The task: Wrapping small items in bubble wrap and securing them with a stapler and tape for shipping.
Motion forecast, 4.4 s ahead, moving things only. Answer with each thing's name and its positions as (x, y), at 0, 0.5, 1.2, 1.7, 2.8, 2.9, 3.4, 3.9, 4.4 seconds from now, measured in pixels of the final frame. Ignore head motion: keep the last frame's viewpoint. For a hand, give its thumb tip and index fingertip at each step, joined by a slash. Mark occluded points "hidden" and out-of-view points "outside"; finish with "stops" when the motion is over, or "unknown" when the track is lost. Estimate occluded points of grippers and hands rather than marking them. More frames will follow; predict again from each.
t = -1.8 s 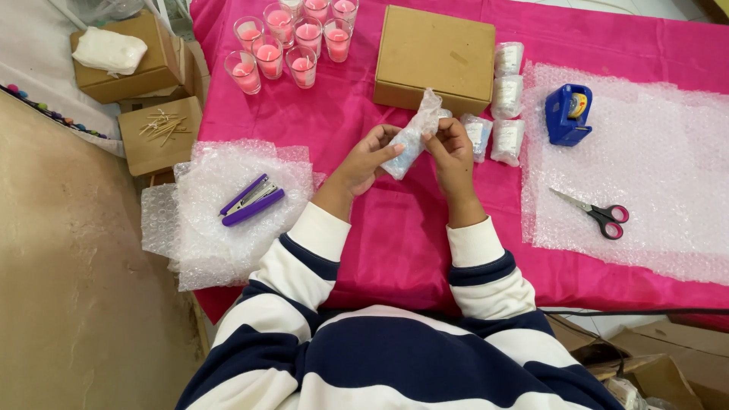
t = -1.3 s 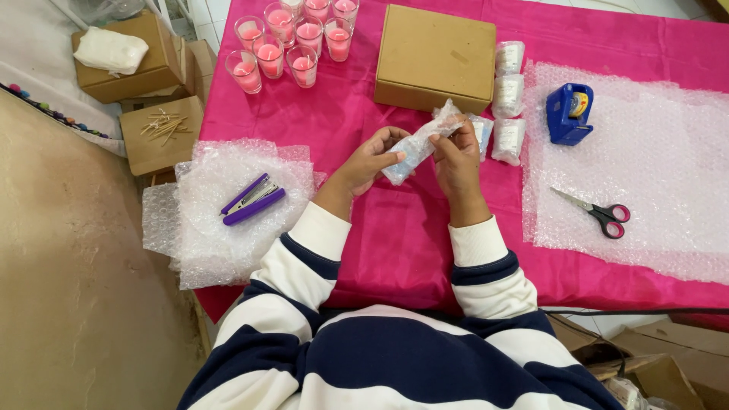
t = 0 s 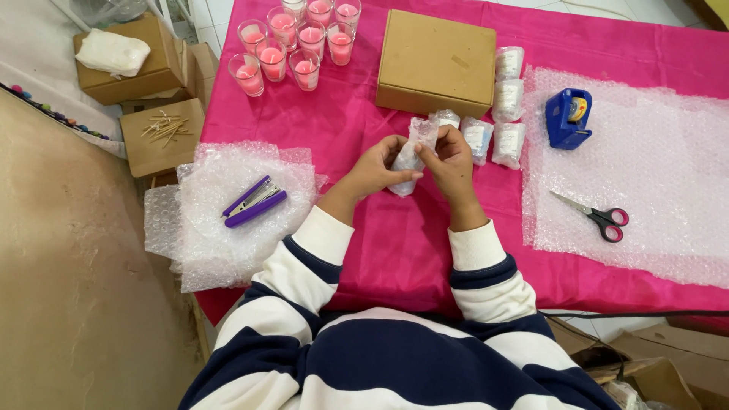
left hand: (419, 178)/(414, 147) (416, 166)/(417, 147) (412, 154)/(412, 145) (417, 171)/(415, 154) (408, 163)/(406, 142) (407, 161)/(404, 141) (409, 160)/(402, 147) (415, 160)/(411, 138) (419, 191)/(413, 135)
right hand: (413, 147)/(428, 140) (423, 144)/(437, 142) (428, 148)/(433, 128) (414, 153)/(424, 145) (405, 165)/(413, 143) (402, 164)/(410, 145) (407, 166)/(411, 150) (403, 167)/(408, 153) (408, 157)/(414, 141)

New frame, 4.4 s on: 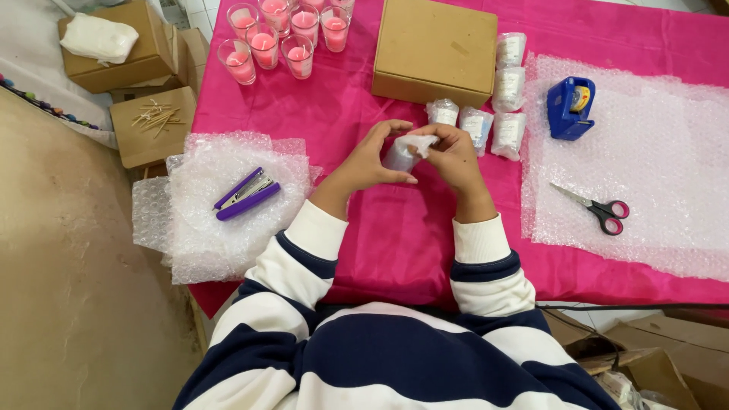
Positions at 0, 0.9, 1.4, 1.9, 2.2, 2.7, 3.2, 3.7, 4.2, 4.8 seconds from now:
left hand: (415, 185)/(410, 126) (412, 160)/(409, 131) (407, 152)/(409, 133) (412, 157)/(410, 130) (407, 169)/(411, 132) (409, 153)/(397, 129) (406, 148)/(395, 134) (402, 141)/(393, 129) stops
right hand: (404, 149)/(410, 132) (420, 144)/(416, 130) (409, 160)/(408, 131) (421, 130)/(426, 118) (421, 130)/(429, 130) (413, 140)/(423, 130) (417, 142)/(428, 126) (407, 141)/(419, 134) (414, 134)/(428, 135) (406, 144)/(431, 127)

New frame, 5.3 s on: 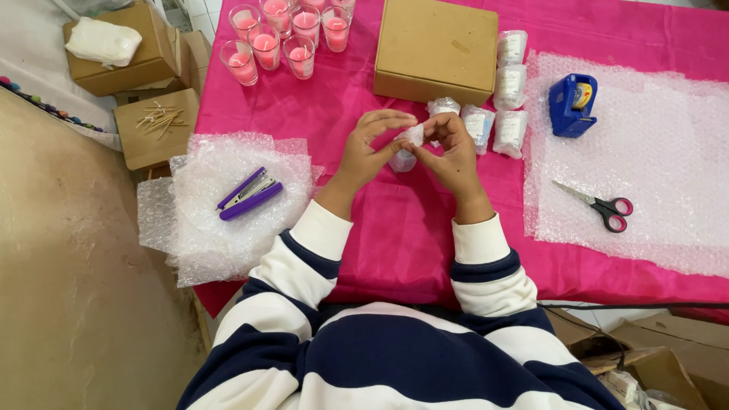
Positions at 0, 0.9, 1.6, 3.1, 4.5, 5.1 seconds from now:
left hand: (413, 142)/(413, 122) (413, 170)/(408, 133) (408, 148)/(406, 135) (396, 133)/(392, 123) (415, 158)/(411, 120) (411, 148)/(410, 132)
right hand: (406, 146)/(425, 125) (418, 133)/(429, 128) (408, 142)/(415, 133) (406, 158)/(409, 121) (416, 144)/(415, 117) (415, 142)/(415, 127)

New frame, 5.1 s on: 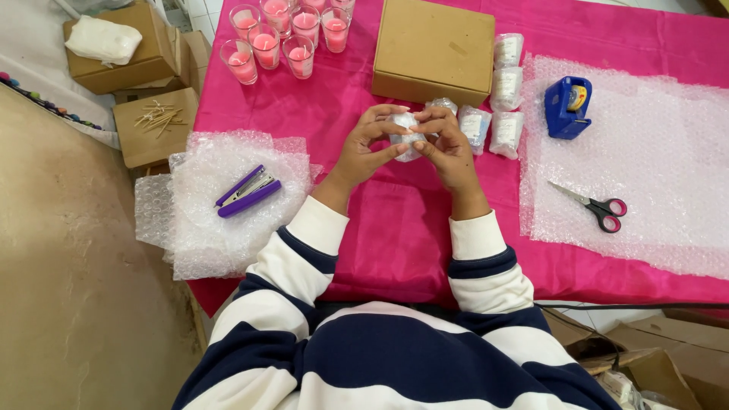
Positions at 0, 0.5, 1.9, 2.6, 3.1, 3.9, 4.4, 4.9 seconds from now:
right hand: (414, 141)/(414, 126) (413, 134)/(416, 130) (413, 133)/(413, 137) (475, 118)/(486, 106) (582, 112)/(585, 117) (596, 108)/(597, 112) (600, 107)/(603, 112) (603, 116)/(607, 121)

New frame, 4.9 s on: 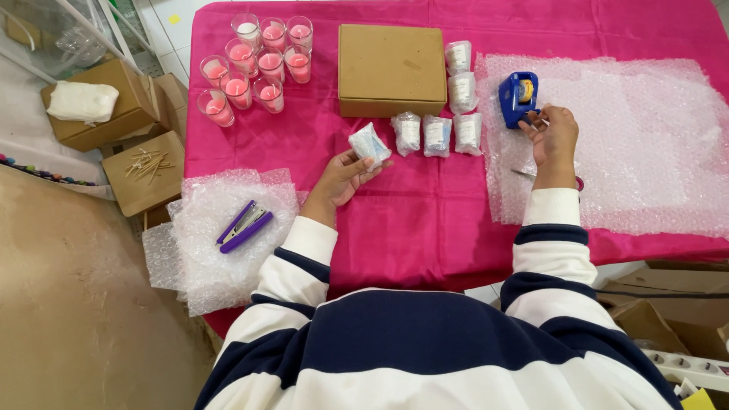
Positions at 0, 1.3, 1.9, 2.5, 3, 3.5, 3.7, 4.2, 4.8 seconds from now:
strip of clear tape: hidden (521, 124) (522, 129) (397, 158) (392, 161) (389, 161) hidden hidden hidden
left hand: (374, 160)/(374, 147) (374, 147)/(373, 139) (370, 150)/(364, 141) (387, 163)/(369, 143) (390, 167)/(369, 146) (391, 166)/(370, 145) (382, 161)/(368, 146) (377, 159)/(369, 150) (386, 165)/(381, 155)
right hand: (547, 107)/(550, 110) (522, 124)/(523, 126) (528, 124)/(530, 128) (404, 160)/(406, 164) (396, 160)/(399, 164) (392, 159)/(399, 166) (390, 162)/(399, 168) (392, 168)/(392, 170) (397, 168)/(407, 168)

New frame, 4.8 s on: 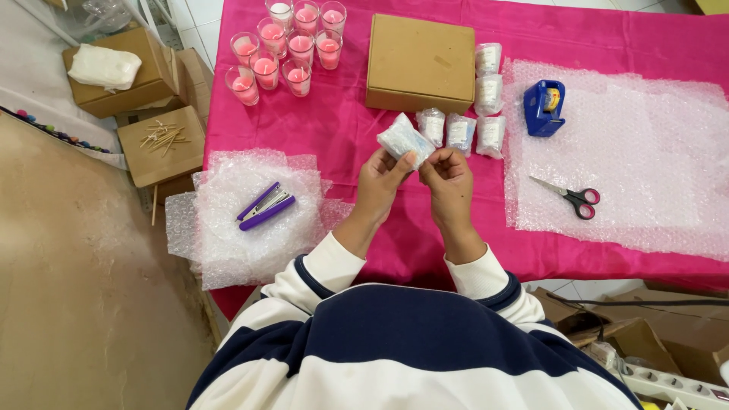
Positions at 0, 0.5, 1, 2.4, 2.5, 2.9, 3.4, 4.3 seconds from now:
bubble-wrapped blue candle glass: (406, 141) (396, 147) (396, 150) (404, 136) (406, 127) stops
stack of small bubble wrap sheets: (254, 218) (254, 218) (254, 218) (254, 218) (254, 218) (254, 218) (254, 218) (275, 214)
left hand: (412, 154)/(406, 145) (409, 162)/(395, 148) (405, 161)/(397, 150) (405, 139)/(391, 132) (408, 132)/(391, 126) (401, 129)/(387, 123) (342, 136)/(339, 124) (210, 177)/(206, 179)
right hand: (420, 159)/(431, 160) (412, 165)/(415, 168) (414, 169)/(415, 170) (419, 174)/(428, 150) (424, 173)/(429, 154) (422, 185)/(424, 174) (431, 197)/(445, 169) (418, 209)/(433, 175)

